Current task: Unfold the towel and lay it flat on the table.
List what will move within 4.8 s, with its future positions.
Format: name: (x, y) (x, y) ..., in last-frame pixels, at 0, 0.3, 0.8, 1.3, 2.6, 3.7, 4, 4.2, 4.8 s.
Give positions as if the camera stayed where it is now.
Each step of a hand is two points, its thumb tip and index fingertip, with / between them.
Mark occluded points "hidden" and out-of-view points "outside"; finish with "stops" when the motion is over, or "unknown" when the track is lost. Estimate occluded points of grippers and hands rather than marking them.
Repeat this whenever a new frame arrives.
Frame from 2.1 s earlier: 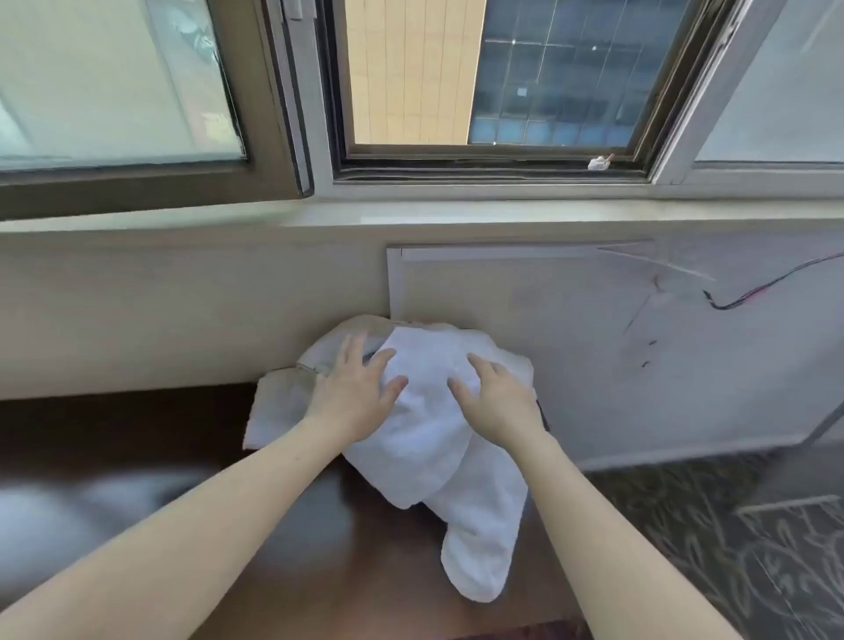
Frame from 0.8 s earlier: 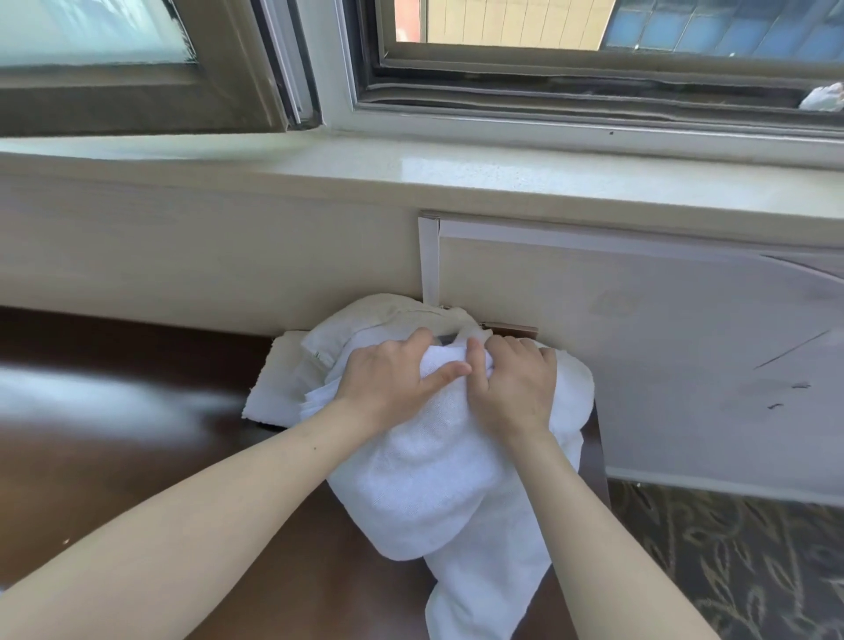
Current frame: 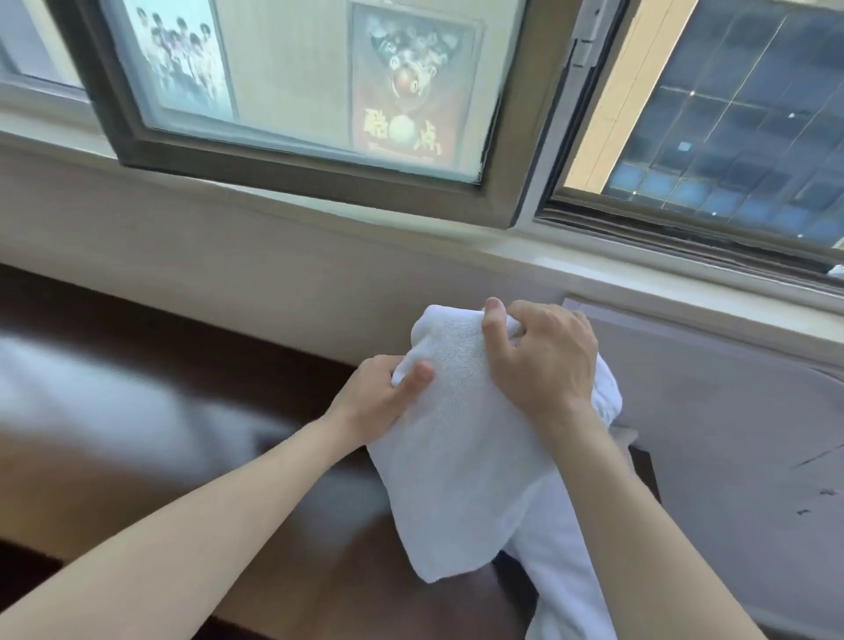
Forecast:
white towel: (464, 435) (156, 459) outside outside (126, 395) (131, 407) (127, 404) (119, 403) (100, 406)
left hand: (441, 369)/(388, 388) (109, 351)/(96, 368) outside outside (50, 336)/(61, 318) (247, 390)/(279, 385) (245, 397)/(228, 392) (236, 395)/(227, 403) (182, 416)/(202, 387)
right hand: (495, 302)/(525, 351) (248, 278)/(296, 330) (6, 185)/(51, 242) outside/(8, 216) (149, 394)/(191, 379) (234, 430)/(269, 447) (221, 422)/(229, 454) (205, 412)/(207, 449) (186, 434)/(186, 483)

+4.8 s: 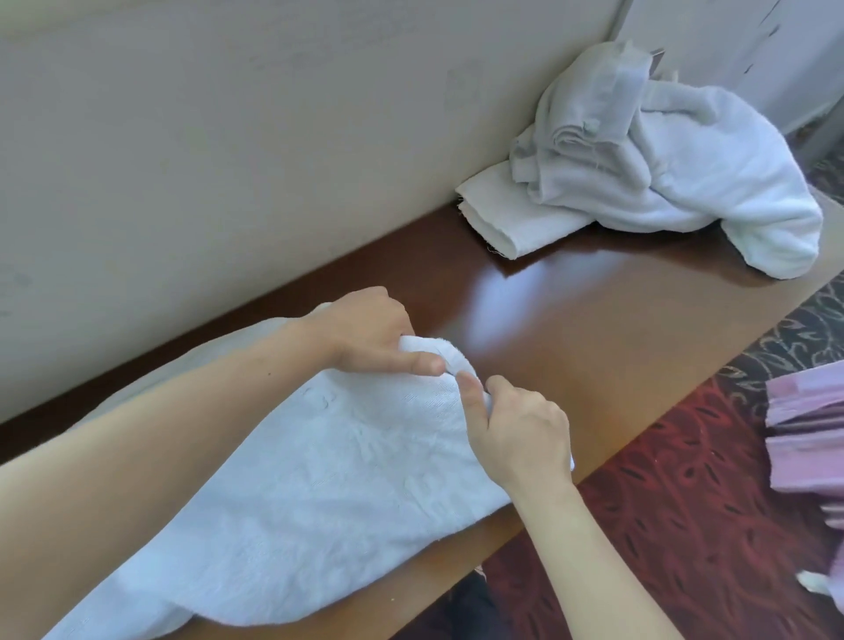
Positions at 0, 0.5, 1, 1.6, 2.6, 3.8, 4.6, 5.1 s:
white towel: (301, 475) (290, 485) (299, 476) (323, 425) (326, 394) (329, 391) (328, 395) (319, 388)
left hand: (449, 365)/(378, 342) (400, 417)/(356, 378) (407, 389)/(364, 366) (434, 335)/(439, 267) (393, 267)/(364, 265) (410, 276)/(383, 284) (374, 235)/(370, 235) (376, 240)/(375, 244)
right hand: (471, 376)/(497, 417) (500, 359)/(508, 416) (509, 377)/(518, 414) (520, 349)/(532, 373) (534, 333)/(545, 359) (425, 264)/(440, 256) (440, 234)/(450, 235) (451, 240)/(446, 211)

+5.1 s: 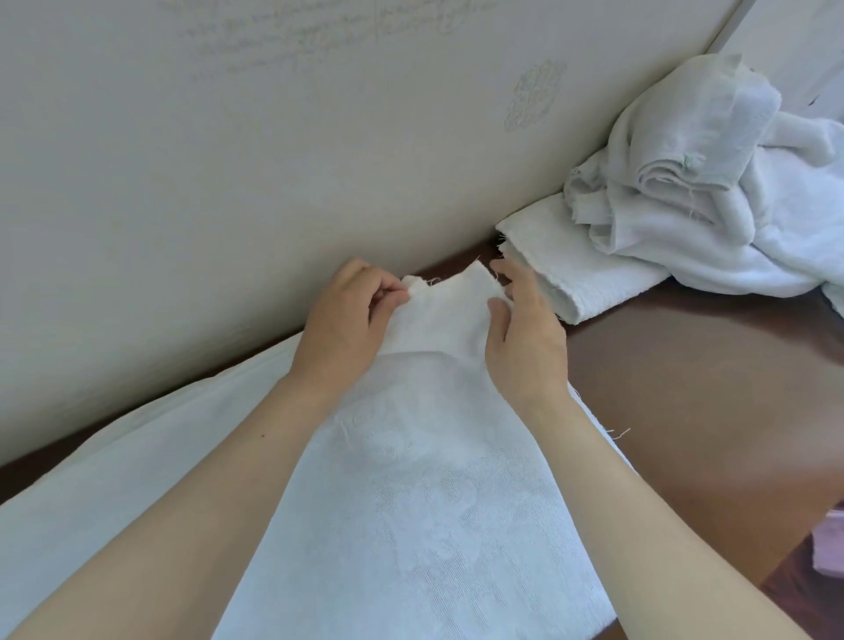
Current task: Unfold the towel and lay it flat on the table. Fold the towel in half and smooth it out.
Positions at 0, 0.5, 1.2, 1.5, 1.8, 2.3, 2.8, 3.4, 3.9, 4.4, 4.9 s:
white towel: (310, 508) (301, 523) (268, 556) (272, 563) (271, 559) (266, 561) (251, 584) outside outside outside outside
left hand: (399, 293)/(398, 299) (393, 317)/(372, 326) (337, 341)/(295, 352) (336, 349)/(300, 347) (285, 365)/(251, 364) (154, 402)/(122, 440) outside outside outside outside outside
right hand: (501, 300)/(496, 261) (465, 296)/(503, 314) (355, 386)/(358, 322) (356, 374)/(356, 296) (369, 344)/(373, 321) (265, 419)/(266, 359) (58, 593)/(77, 491) outside/(33, 542) outside outside outside

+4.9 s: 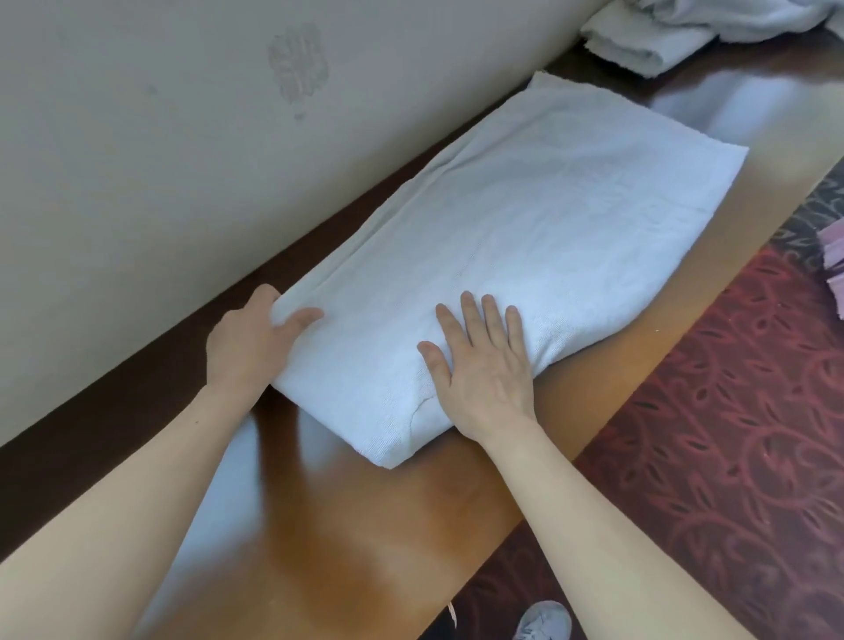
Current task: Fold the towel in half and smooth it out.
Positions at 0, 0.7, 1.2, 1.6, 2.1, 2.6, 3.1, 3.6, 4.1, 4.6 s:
white towel: (508, 257) (482, 261) (484, 253) (494, 241) (491, 238) (488, 278) (487, 300) (482, 291) (473, 301) (460, 301)
left hand: (316, 306)/(276, 314) (490, 393)/(497, 337) (460, 370)/(484, 329) (444, 327)/(467, 303) (435, 307)/(453, 298) (456, 372)/(467, 342) (458, 425)/(471, 358) (370, 319)/(363, 275) (312, 275)/(308, 269) (462, 296)/(451, 259)
right hand: (427, 343)/(445, 302) (523, 337)/(538, 315) (529, 335)/(556, 315) (517, 306)/(577, 289) (479, 289)/(520, 273) (528, 357)/(552, 343) (527, 401)/(549, 391) (463, 400)/(510, 360) (433, 418)/(489, 372) (483, 339)/(507, 307)

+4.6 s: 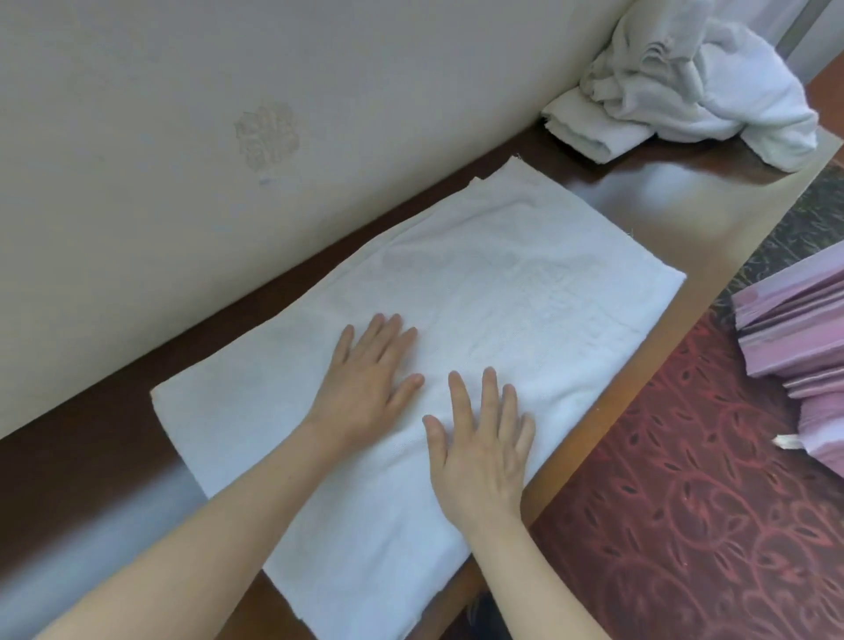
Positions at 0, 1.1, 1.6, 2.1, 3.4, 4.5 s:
white towel: (415, 376) (441, 349) (455, 325) (470, 324) (478, 333) (487, 306)
left hand: (417, 374)/(409, 329) (502, 256)/(482, 234) (505, 224)/(480, 201) (503, 204)/(476, 194) (563, 235)/(557, 228) (530, 156)/(504, 170)
right hand: (435, 417)/(461, 381) (543, 291)/(540, 254) (536, 192)/(531, 182) (519, 168)/(515, 164) (497, 196)/(507, 193) (498, 153)/(490, 148)

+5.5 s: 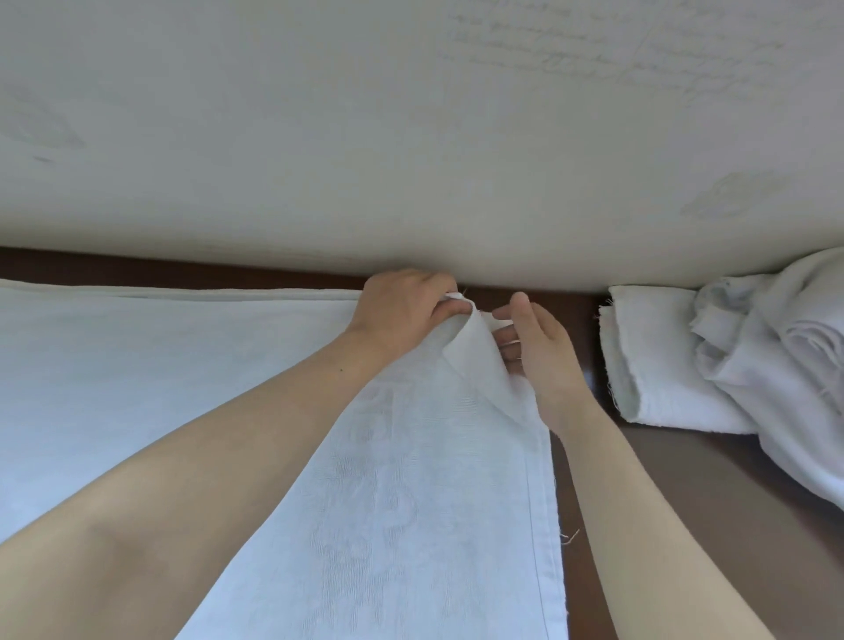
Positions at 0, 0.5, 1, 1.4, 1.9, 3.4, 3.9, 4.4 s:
white towel: (244, 468) (246, 466) (264, 457) (259, 460) (251, 460) (205, 460) stops
left hand: (469, 296)/(443, 297) (448, 301)/(440, 285) (457, 285)/(447, 285) (444, 291)/(441, 291) (443, 302)/(444, 290) (409, 419)/(430, 362) (310, 370)/(322, 311) (321, 384)/(343, 328)
right hand: (516, 296)/(494, 314) (512, 350)/(516, 337) (556, 326)/(546, 354) (536, 335)/(535, 328) (548, 337)/(543, 326) (460, 463)/(501, 423) (453, 479)/(497, 443) (440, 479)/(489, 439)

